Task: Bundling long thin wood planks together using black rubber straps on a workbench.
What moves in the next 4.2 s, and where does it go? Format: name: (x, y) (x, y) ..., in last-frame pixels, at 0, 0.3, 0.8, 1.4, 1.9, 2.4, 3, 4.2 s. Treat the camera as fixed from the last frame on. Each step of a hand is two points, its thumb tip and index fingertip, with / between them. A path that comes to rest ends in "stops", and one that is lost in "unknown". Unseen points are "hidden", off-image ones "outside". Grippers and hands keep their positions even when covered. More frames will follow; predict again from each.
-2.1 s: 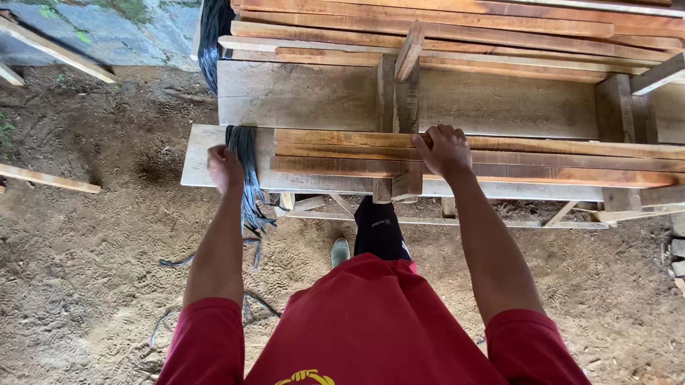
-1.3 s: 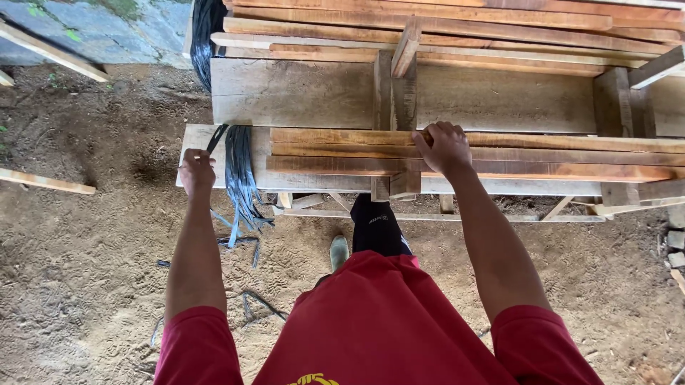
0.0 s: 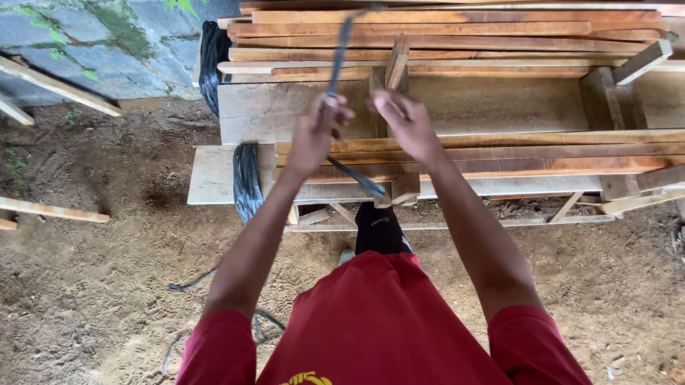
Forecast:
black rubber strap: (330, 105) (373, 123) (411, 143) (393, 153) (376, 145) (398, 139) (387, 156) (369, 131)
left hand: (340, 103)/(345, 96) (370, 138)/(373, 132) (344, 197)/(349, 192) (355, 184)/(351, 184) (361, 181)/(359, 178) (364, 190)/(365, 184) (364, 191)/(372, 190) (368, 124)/(372, 126)
right hand: (382, 102)/(372, 92) (367, 64)/(354, 62) (381, 124)/(377, 126) (368, 134)/(371, 140) (366, 129)/(370, 144) (370, 135)/(372, 143) (374, 135)/(371, 136) (390, 91)/(376, 106)

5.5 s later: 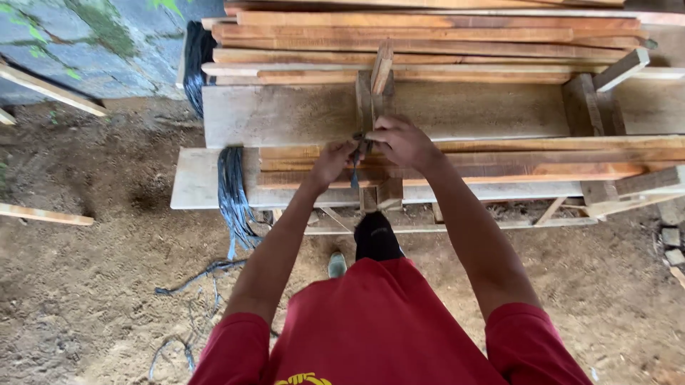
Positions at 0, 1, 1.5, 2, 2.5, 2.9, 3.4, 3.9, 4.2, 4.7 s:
left hand: (361, 139)/(363, 152) (324, 139)/(323, 145) (344, 132)/(346, 137) (347, 140)/(348, 145) (347, 137)/(351, 142) (354, 141)/(363, 153) (352, 148)/(362, 158) (357, 149)/(364, 161) (355, 152)/(360, 157) (354, 167)/(354, 158)
right hand: (377, 143)/(368, 138) (376, 111)/(376, 116) (346, 121)/(348, 143) (352, 96)/(352, 106) (360, 93)/(355, 107) (371, 97)/(372, 104) (336, 119)/(344, 128) (331, 132)/(339, 142) (333, 119)/(342, 130) (349, 125)/(344, 137)

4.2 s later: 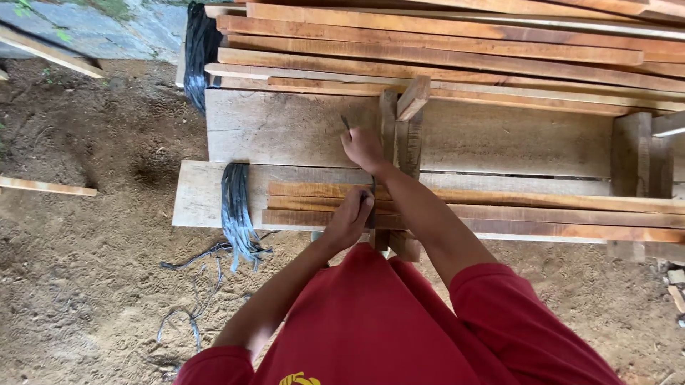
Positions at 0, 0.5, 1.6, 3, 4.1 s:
left hand: (366, 198)/(372, 201) (364, 206)/(365, 197) (362, 190)/(372, 202) (358, 189)/(367, 201) (354, 155)/(350, 172)
right hand: (344, 134)/(353, 146) (362, 148)/(355, 158) (341, 158)/(352, 156) (342, 158)/(347, 164) (377, 189)/(384, 194)

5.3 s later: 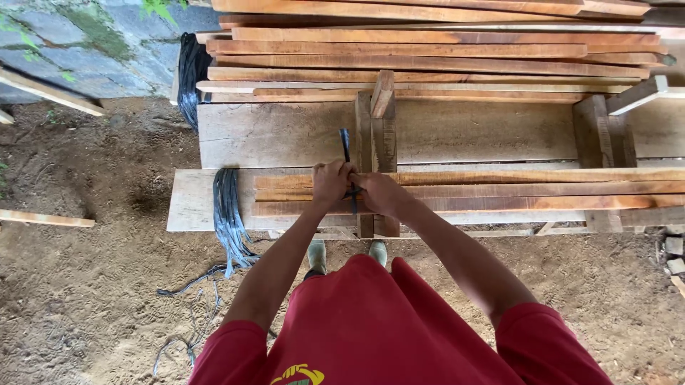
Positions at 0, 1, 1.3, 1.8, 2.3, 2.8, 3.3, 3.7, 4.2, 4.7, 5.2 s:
left hand: (353, 163)/(347, 176) (356, 171)/(353, 165) (354, 169)/(353, 167) (354, 166)/(352, 164) (354, 168)/(351, 167) (350, 175)/(337, 170) (351, 173)/(336, 169) (350, 172)/(336, 168) (347, 172)/(333, 168) (347, 171)/(336, 168) (351, 175)/(350, 171)
right hand: (361, 192)/(348, 176) (349, 138)/(342, 152) (333, 132)/(330, 116) (362, 177)/(357, 164) (356, 175)/(352, 162) (355, 174)/(354, 169) (352, 172)/(358, 175) (354, 167)/(355, 167) (354, 172)/(352, 169) (349, 167)/(352, 167) (347, 166)/(348, 165)

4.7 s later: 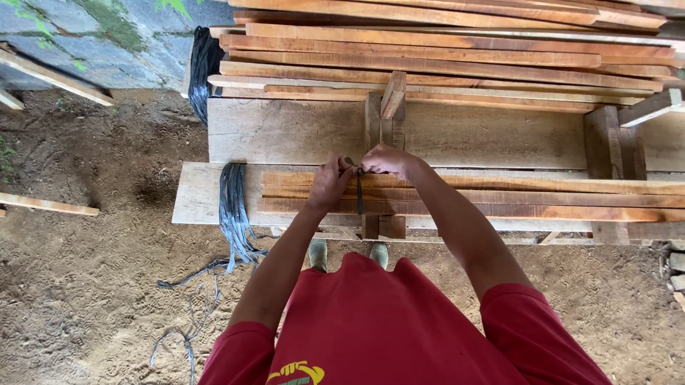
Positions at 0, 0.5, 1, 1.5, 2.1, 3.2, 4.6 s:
bundle of long thin wood planks: (490, 199) (490, 199) (490, 199) (490, 199) (490, 199) (486, 196) (481, 186)
left hand: (356, 170)/(345, 167) (359, 175)/(358, 171) (357, 177)/(351, 182) (358, 186)/(355, 193) (376, 203)/(357, 178) (347, 220)/(348, 169) (299, 211)/(302, 171)
right hand: (357, 167)/(360, 167) (356, 166)/(356, 165) (355, 148)/(369, 159) (356, 153)/(364, 161) (366, 144)/(379, 149) (397, 217)/(397, 170) (358, 200)/(377, 189)

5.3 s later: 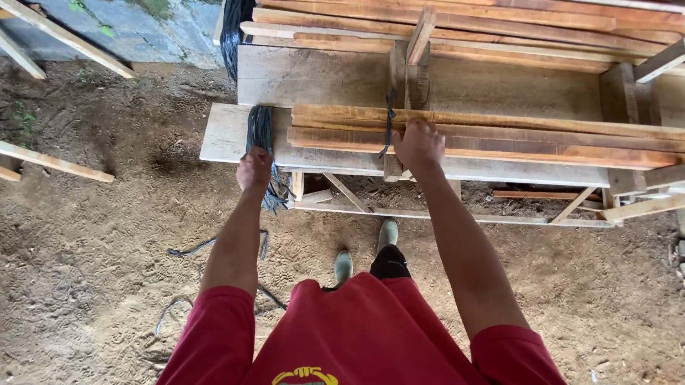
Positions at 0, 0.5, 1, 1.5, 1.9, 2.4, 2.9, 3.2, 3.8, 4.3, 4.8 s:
bundle of long thin wood planks: (503, 139) (503, 139) (503, 139) (503, 139) (503, 139) (503, 139) (503, 139) (503, 139) (510, 148) (529, 143) (517, 145)
black rubber strap: hidden (255, 149) (262, 125) (378, 89) (496, 118) (592, 139) outside outside (618, 103) (608, 114) (599, 120)
left hand: (268, 156)/(264, 157) (263, 148)/(260, 152) (249, 102)/(257, 107) (384, 106)/(385, 78) (532, 125)/(532, 119) (627, 140)/(634, 139) (637, 115)/(631, 94) (602, 152)/(597, 116) (603, 156)/(592, 118) (601, 153)/(600, 116) (578, 187)/(587, 178)
right hand: (396, 136)/(410, 129) (397, 136)/(410, 131) (397, 135)/(409, 131) (411, 148)/(411, 124) (546, 166)/(535, 171) (636, 168)/(634, 141) outside outside (632, 107)/(628, 116) (622, 114)/(617, 122) (616, 116)/(611, 123)

